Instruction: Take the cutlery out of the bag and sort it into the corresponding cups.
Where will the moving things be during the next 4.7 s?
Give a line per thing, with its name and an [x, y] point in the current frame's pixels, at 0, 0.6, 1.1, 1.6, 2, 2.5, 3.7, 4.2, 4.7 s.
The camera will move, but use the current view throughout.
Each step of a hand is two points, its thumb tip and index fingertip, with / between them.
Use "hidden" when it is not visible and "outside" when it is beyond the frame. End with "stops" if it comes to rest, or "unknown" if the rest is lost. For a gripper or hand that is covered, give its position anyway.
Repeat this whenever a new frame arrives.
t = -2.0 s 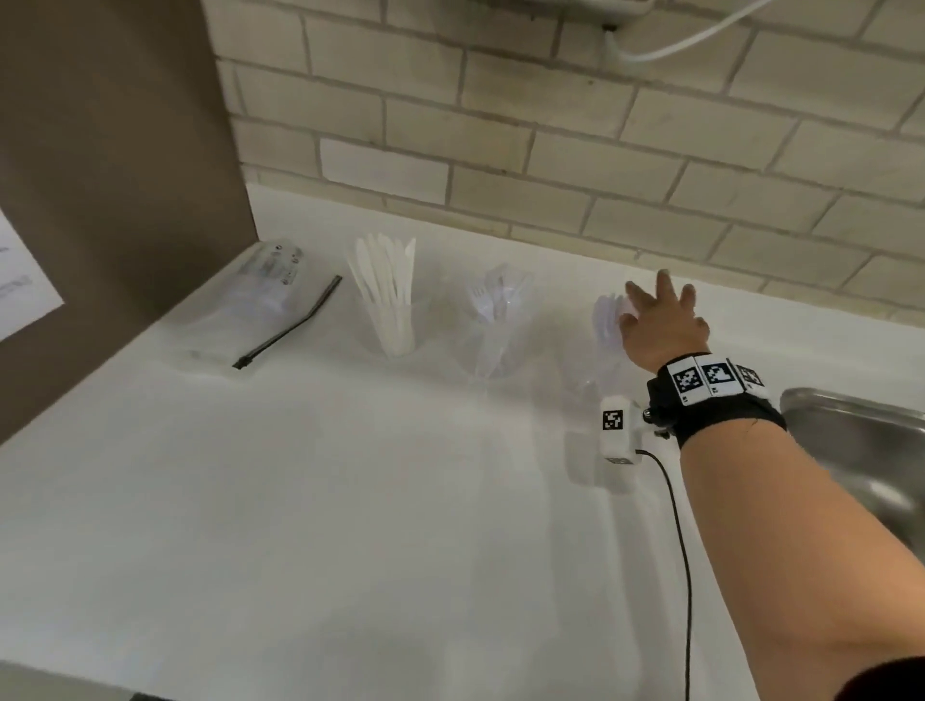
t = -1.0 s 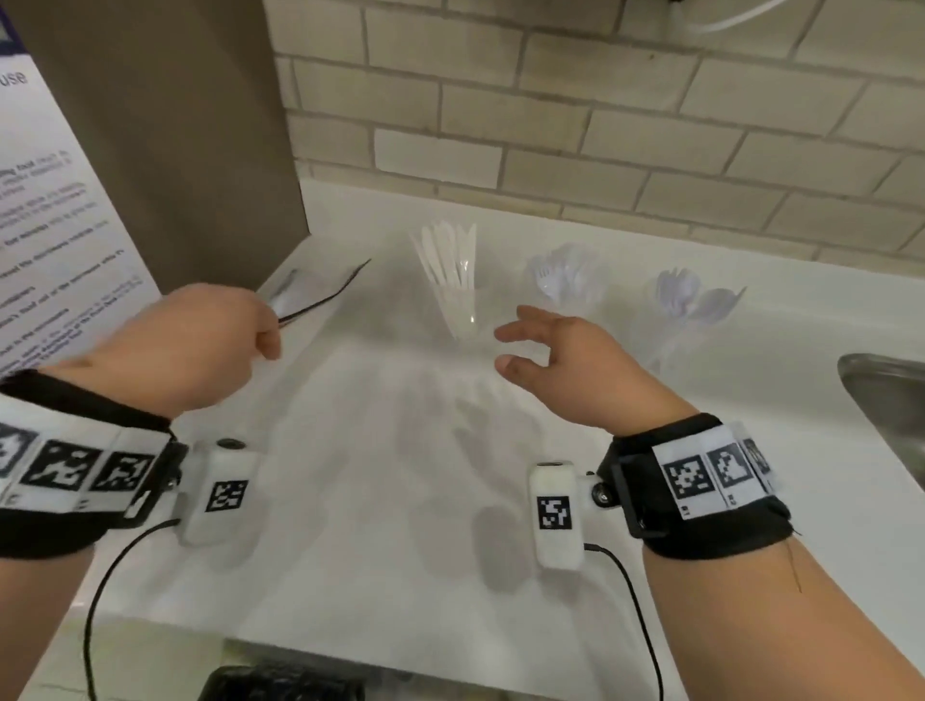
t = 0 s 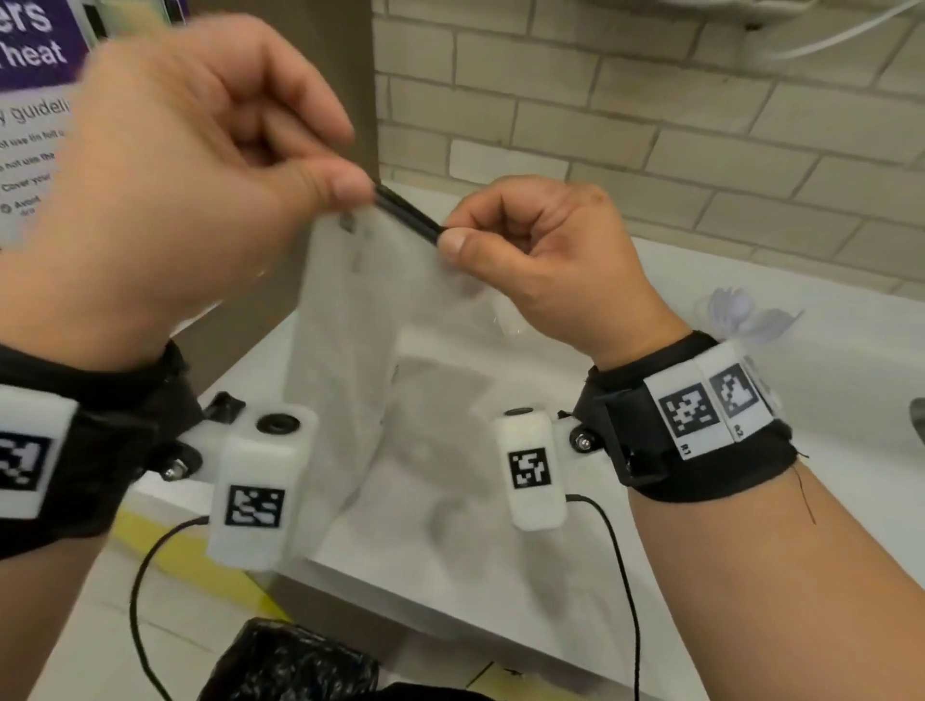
clear zip bag with black rim: [373, 332] [404, 326] [431, 361] [435, 336] [446, 345] [431, 378] [416, 432] [403, 424] [405, 431]
left hand: [393, 161]/[366, 117] [388, 212]/[400, 203] [471, 282]/[459, 266] [464, 235]/[442, 222] [406, 240]/[433, 232] [381, 344]/[414, 277] [408, 443]/[397, 380] [349, 411]/[357, 353] [402, 433]/[391, 384]
right hand: [448, 238]/[450, 249] [552, 206]/[543, 211] [465, 226]/[480, 274] [510, 269]/[487, 249] [494, 321]/[457, 263] [464, 321]/[442, 302] [429, 419]/[399, 400] [439, 425]/[444, 381] [441, 406]/[429, 383]

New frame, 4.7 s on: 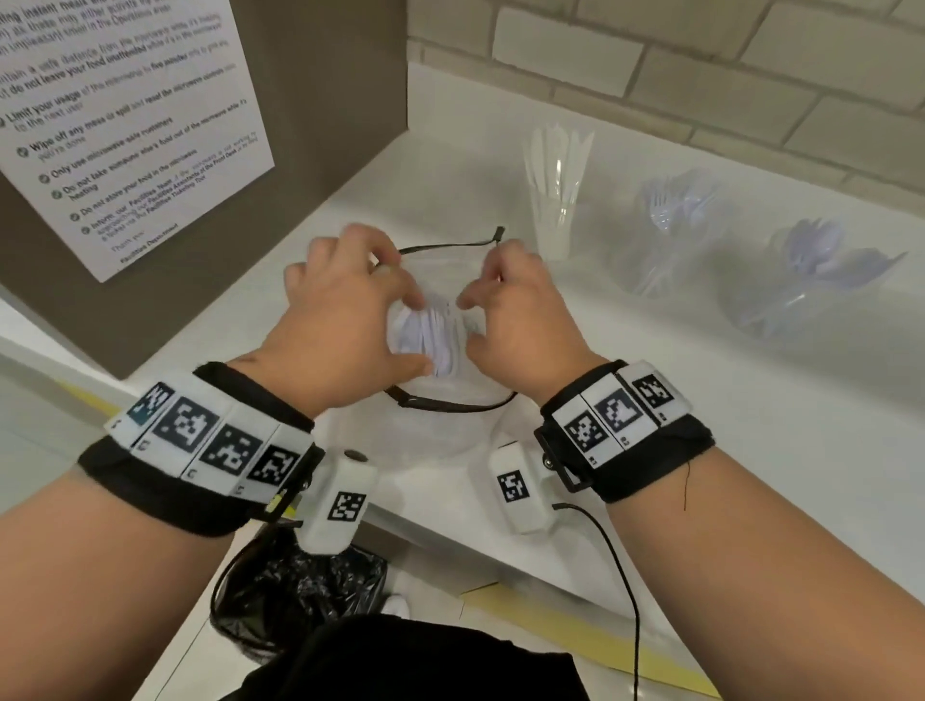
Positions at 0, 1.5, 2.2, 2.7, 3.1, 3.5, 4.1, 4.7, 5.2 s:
clear zip bag with black rim: [438, 361] [431, 368] [400, 359] [421, 353] [396, 356] [400, 336] [396, 293] stops
bunch of white plastic cutlery: [426, 335] [415, 390] [404, 366] [398, 372] [421, 301] [466, 226] [581, 240] [632, 324] [565, 307]
left hand: [435, 363]/[423, 307] [368, 403]/[415, 361] [323, 386]/[341, 343] [356, 368]/[390, 323] [307, 352]/[349, 339] [411, 367]/[351, 323] [347, 240]/[336, 275] [644, 287]/[633, 301] [578, 258]/[566, 277]
right hand: [476, 335]/[463, 309] [435, 398]/[407, 360] [432, 377]/[428, 359] [402, 385]/[399, 351] [431, 324]/[416, 303] [421, 253]/[419, 246] [522, 263]/[532, 231] [545, 353]/[520, 303] [592, 263]/[607, 294]

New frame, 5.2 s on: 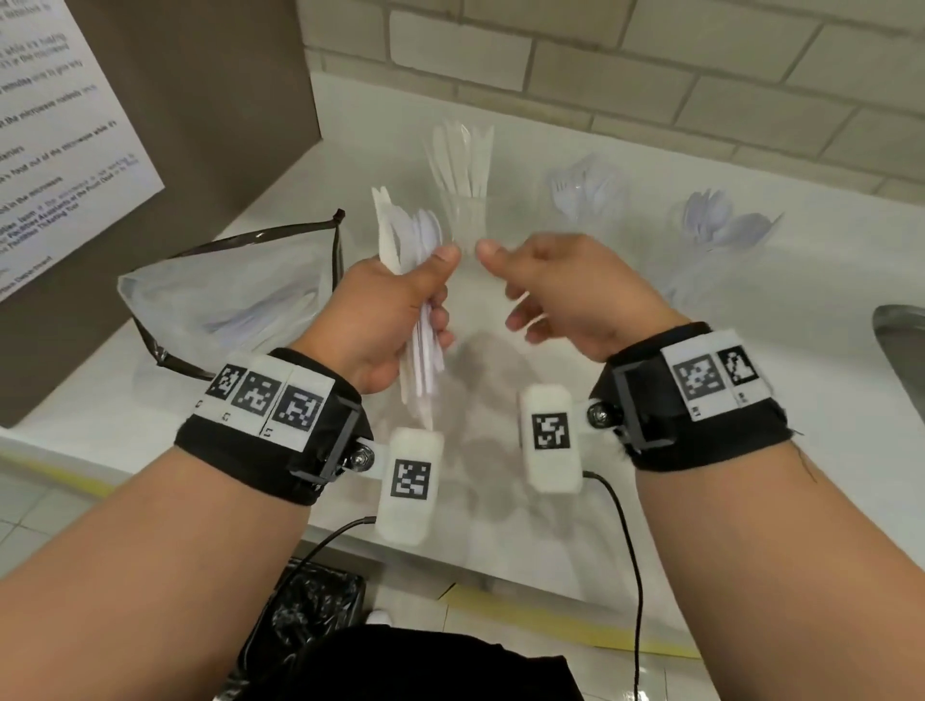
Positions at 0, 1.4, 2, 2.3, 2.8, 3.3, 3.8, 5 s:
bunch of white plastic cutlery: [415, 296] [467, 316] [461, 316] [440, 269] [442, 263] [447, 271] [447, 259] [383, 263]
bunch of white plastic knives: hidden [483, 252] [620, 146] [501, 258] [537, 181] [481, 200] [520, 134] [465, 174]
left hand: [460, 248]/[452, 269] [514, 339]/[493, 344] [500, 323]/[475, 321] [465, 276]/[433, 263] [458, 281]/[429, 266] [456, 287]/[425, 261] [458, 283]/[433, 271] [407, 261]/[399, 285]
right hand: [469, 252]/[496, 281] [486, 193]/[489, 210] [707, 9]/[646, 42] [440, 255]/[461, 274] [526, 139]/[518, 158] [419, 217]/[458, 241] [488, 119]/[493, 131] [452, 113]/[477, 106]

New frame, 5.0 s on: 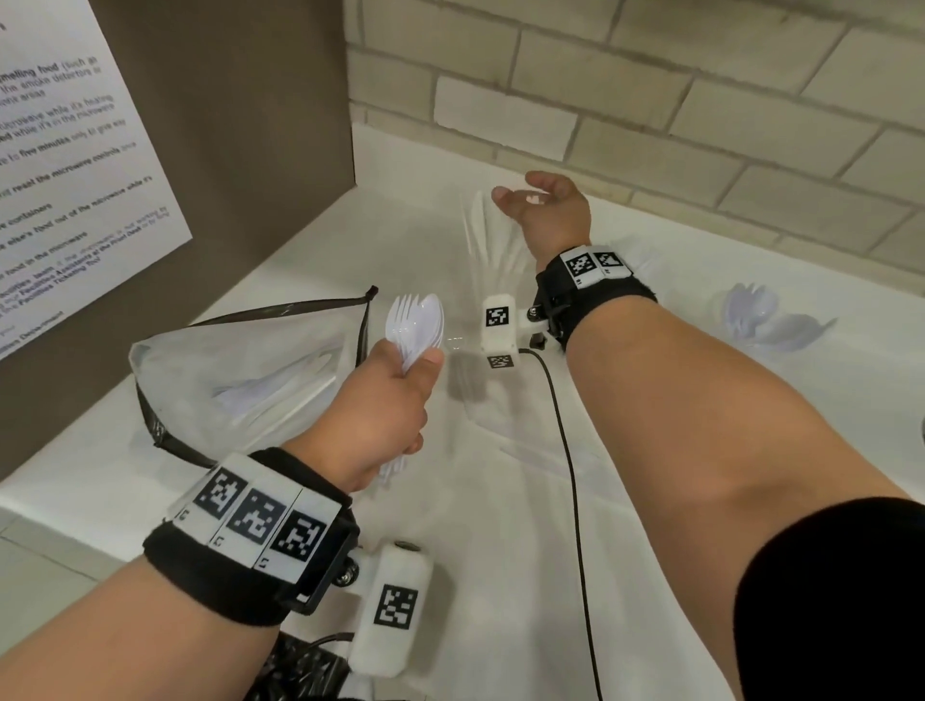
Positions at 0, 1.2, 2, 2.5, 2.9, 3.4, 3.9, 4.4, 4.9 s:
bunch of white plastic cutlery: [409, 347] [551, 403] [540, 364] [537, 388] [523, 386] [528, 390] [513, 384] [525, 396] [464, 353]
bunch of white plastic forks: hidden hidden hidden [617, 356] [590, 374] [595, 376] [633, 360] [620, 368] [719, 199]
left hand: [435, 346]/[423, 371] [544, 430]/[515, 429] [555, 392]/[547, 376] [570, 386]/[591, 365] [556, 375]/[581, 370] [560, 380]/[585, 390] [566, 387]/[583, 401] [562, 391]/[566, 416] [496, 325]/[517, 354]
right hand: [494, 187]/[519, 180] [597, 485]/[580, 451] [613, 380]/[610, 359] [570, 336]/[561, 371] [566, 345]/[554, 365] [572, 357]/[536, 373] [582, 328]/[600, 366] [556, 351]/[557, 372] [714, 193]/[692, 193]

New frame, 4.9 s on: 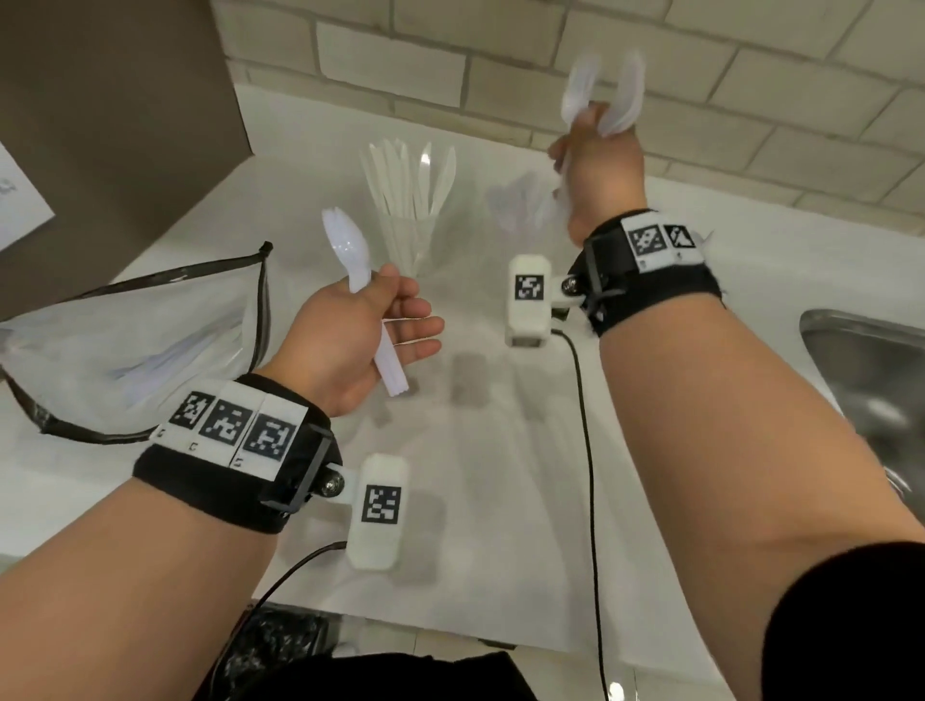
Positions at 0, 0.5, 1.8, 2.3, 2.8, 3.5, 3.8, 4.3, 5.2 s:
clear zip bag with black rim: [142, 347] [142, 347] [142, 347] [142, 347] [142, 347] [213, 393] [222, 402] [221, 407] [212, 418]
bunch of white plastic cutlery: [366, 296] [381, 292] [511, 280] [713, 184] hidden hidden hidden hidden hidden
bunch of white plastic forks: [596, 123] [552, 169] [536, 222] [536, 222] [536, 222] hidden hidden hidden hidden
bunch of white plastic cutlery: hidden hidden hidden hidden [173, 403] [173, 403] [173, 403] [173, 403] [175, 422]
left hand: [394, 264]/[419, 290] [412, 267]/[433, 299] [514, 310]/[529, 314] [482, 350]/[467, 349] [85, 390]/[125, 394] [171, 403]/[132, 375] [193, 429]/[189, 357] [196, 432]/[188, 377] [215, 451]/[168, 368]
right hand: [588, 116]/[572, 120] [512, 156]/[532, 162] [503, 266]/[490, 247] [751, 152]/[753, 136] [647, 209]/[672, 163] [246, 395]/[204, 373] [250, 405]/[196, 360] [250, 408]/[199, 377] [234, 396]/[233, 386]

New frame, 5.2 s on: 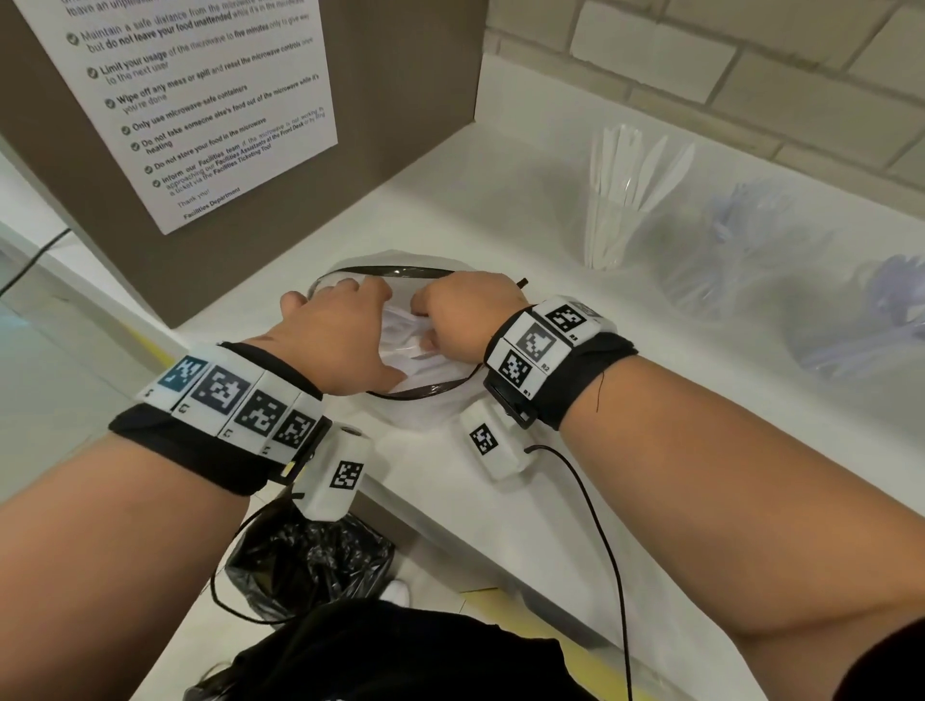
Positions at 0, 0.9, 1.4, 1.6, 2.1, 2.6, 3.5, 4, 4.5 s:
clear zip bag with black rim: [409, 341] [416, 348] [425, 343] [430, 345] [431, 309] [406, 299] stops
bunch of white plastic cutlery: [405, 332] [406, 341] [423, 309] [434, 278] [583, 183] [698, 352] [691, 310] [645, 272] [650, 257]
left hand: [406, 370]/[387, 288] [395, 371]/[386, 304] [395, 351]/[389, 306] [412, 364]/[399, 320] [411, 224]/[432, 235] [648, 176]/[671, 228] [630, 357]/[637, 352] [610, 319]/[586, 296] [612, 320]/[588, 297]
right hand: [429, 328]/[428, 320] [426, 346]/[434, 332] [447, 335]/[438, 322] [441, 313]/[425, 287] [538, 185]/[539, 169] [562, 338]/[572, 324] [609, 303]/[598, 287] [595, 249]/[624, 265] [604, 232]/[613, 268]

